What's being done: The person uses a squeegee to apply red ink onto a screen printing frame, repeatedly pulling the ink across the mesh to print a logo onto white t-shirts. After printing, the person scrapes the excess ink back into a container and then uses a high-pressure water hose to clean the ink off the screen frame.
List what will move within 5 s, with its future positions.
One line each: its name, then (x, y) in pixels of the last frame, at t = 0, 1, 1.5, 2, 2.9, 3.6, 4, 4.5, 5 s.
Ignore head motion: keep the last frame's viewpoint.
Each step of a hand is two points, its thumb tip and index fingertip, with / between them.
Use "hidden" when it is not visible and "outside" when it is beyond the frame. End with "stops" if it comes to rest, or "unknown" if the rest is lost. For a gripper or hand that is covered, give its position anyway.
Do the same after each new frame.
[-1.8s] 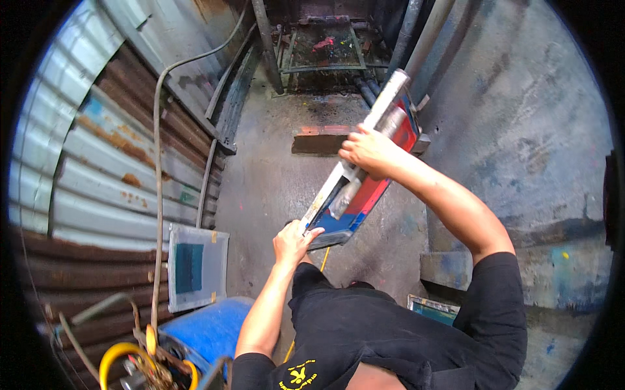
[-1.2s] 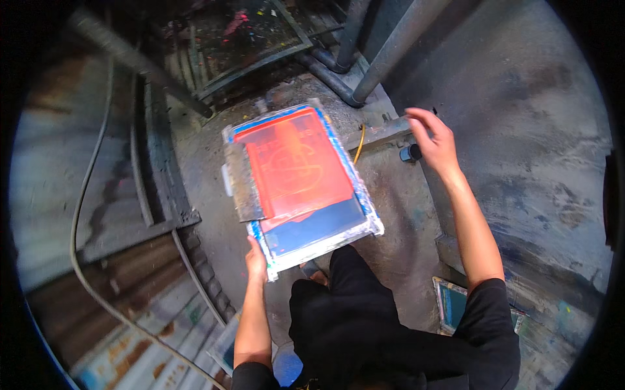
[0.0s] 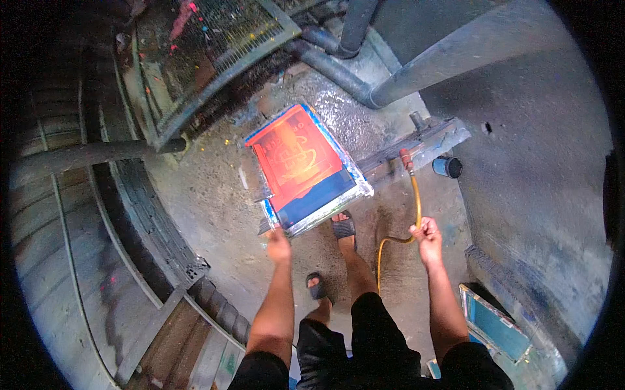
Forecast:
yellow hose with red spray nozzle: (415, 190) (401, 373) (445, 366) (429, 368) (424, 320) (401, 335) (388, 313) (382, 306) (384, 304)
left hand: (279, 223)/(287, 234) (329, 271)/(341, 296) (422, 339)/(417, 309) (424, 347)/(431, 344) (234, 331)/(239, 336) (223, 326)/(225, 330) (206, 301)/(209, 304) (205, 292)/(208, 297) (203, 292)/(205, 297)

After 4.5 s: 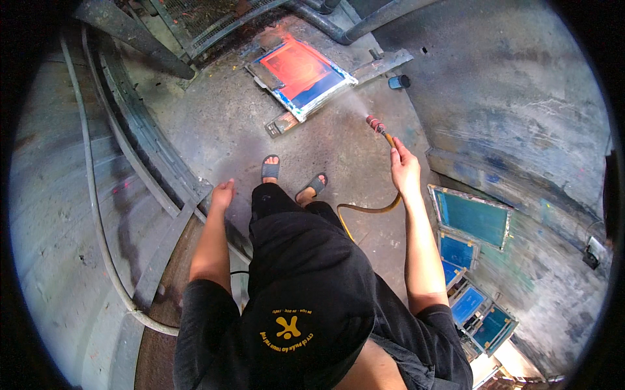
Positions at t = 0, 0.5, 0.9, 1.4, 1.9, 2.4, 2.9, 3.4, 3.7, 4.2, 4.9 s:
squeegee: (266, 76) (266, 76) (266, 76) (266, 76) (266, 76) (266, 76) (266, 76) (266, 76) (266, 76) (266, 76) (279, 65)
yellow hose with red spray nozzle: (387, 136) (386, 131) (385, 130) (386, 127) (376, 141) (367, 142) (364, 79) (341, 64) (363, 79) (416, 101) (446, 140)
left hand: (232, 178)/(232, 188) (226, 185)/(226, 193) (227, 180)/(229, 190) (226, 188)/(226, 195) (228, 184)/(228, 192) (229, 183)/(231, 193) (236, 183)/(239, 192) (230, 208)/(234, 217) (236, 188)/(238, 196) (242, 173)/(244, 184) (283, 87)/(276, 92)
right hand: (395, 149)/(397, 141) (392, 146)/(395, 136) (392, 145)/(394, 135) (392, 143)/(394, 133) (381, 156)/(383, 148) (375, 152)/(376, 145) (373, 76)/(378, 86) (355, 61)/(366, 71) (379, 79)/(375, 81) (432, 107)/(429, 108) (452, 145)/(452, 144)

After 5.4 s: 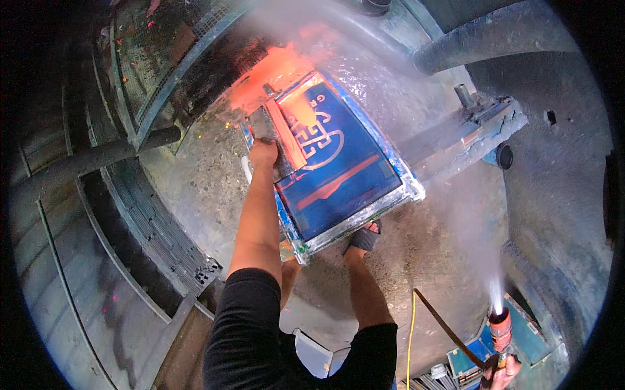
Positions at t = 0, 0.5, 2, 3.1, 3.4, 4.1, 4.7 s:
squeegee: (277, 138) (290, 131) (135, 105) (127, 176) (106, 162) (98, 149) (85, 182)
yellow hose with red spray nozzle: (501, 353) (492, 350) outside outside outside hidden hidden
left hand: (273, 140)/(259, 141) (280, 133)/(276, 132) (113, 93)/(118, 104) (102, 153)/(106, 146) (105, 142)/(111, 155) (96, 133)/(117, 134) (75, 174)/(95, 186)
right hand: (501, 368)/(509, 359) (491, 370)/(498, 354) outside unknown

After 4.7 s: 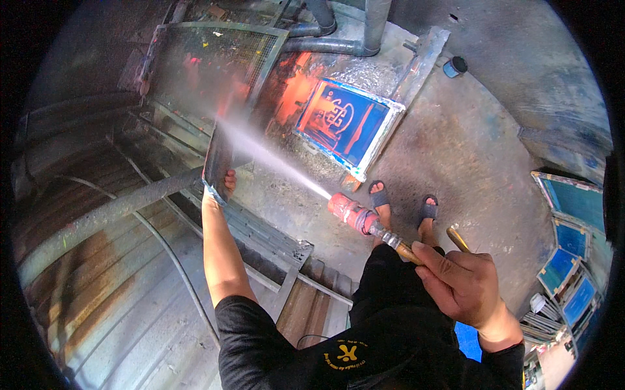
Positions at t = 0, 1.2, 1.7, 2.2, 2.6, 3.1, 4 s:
squeegee: (217, 163) (223, 153) (230, 159) (229, 165) (227, 166) (230, 154) (229, 171)
yellow hose with red spray nozzle: (389, 238) (402, 261) (391, 255) (388, 261) (399, 275) (400, 280) (389, 258)
left hand: (208, 161)/(225, 162) (211, 147)/(200, 147) (214, 155)/(209, 150) (216, 159)/(205, 165) (217, 155)/(225, 164) (210, 149)/(206, 153) (218, 166)/(214, 176)
right hand: (419, 277)/(417, 249) (431, 300)/(428, 276) (421, 285)/(418, 262) (421, 294)/(418, 272) (431, 308)/(429, 284) (432, 313)/(430, 290) (425, 289)/(422, 264)

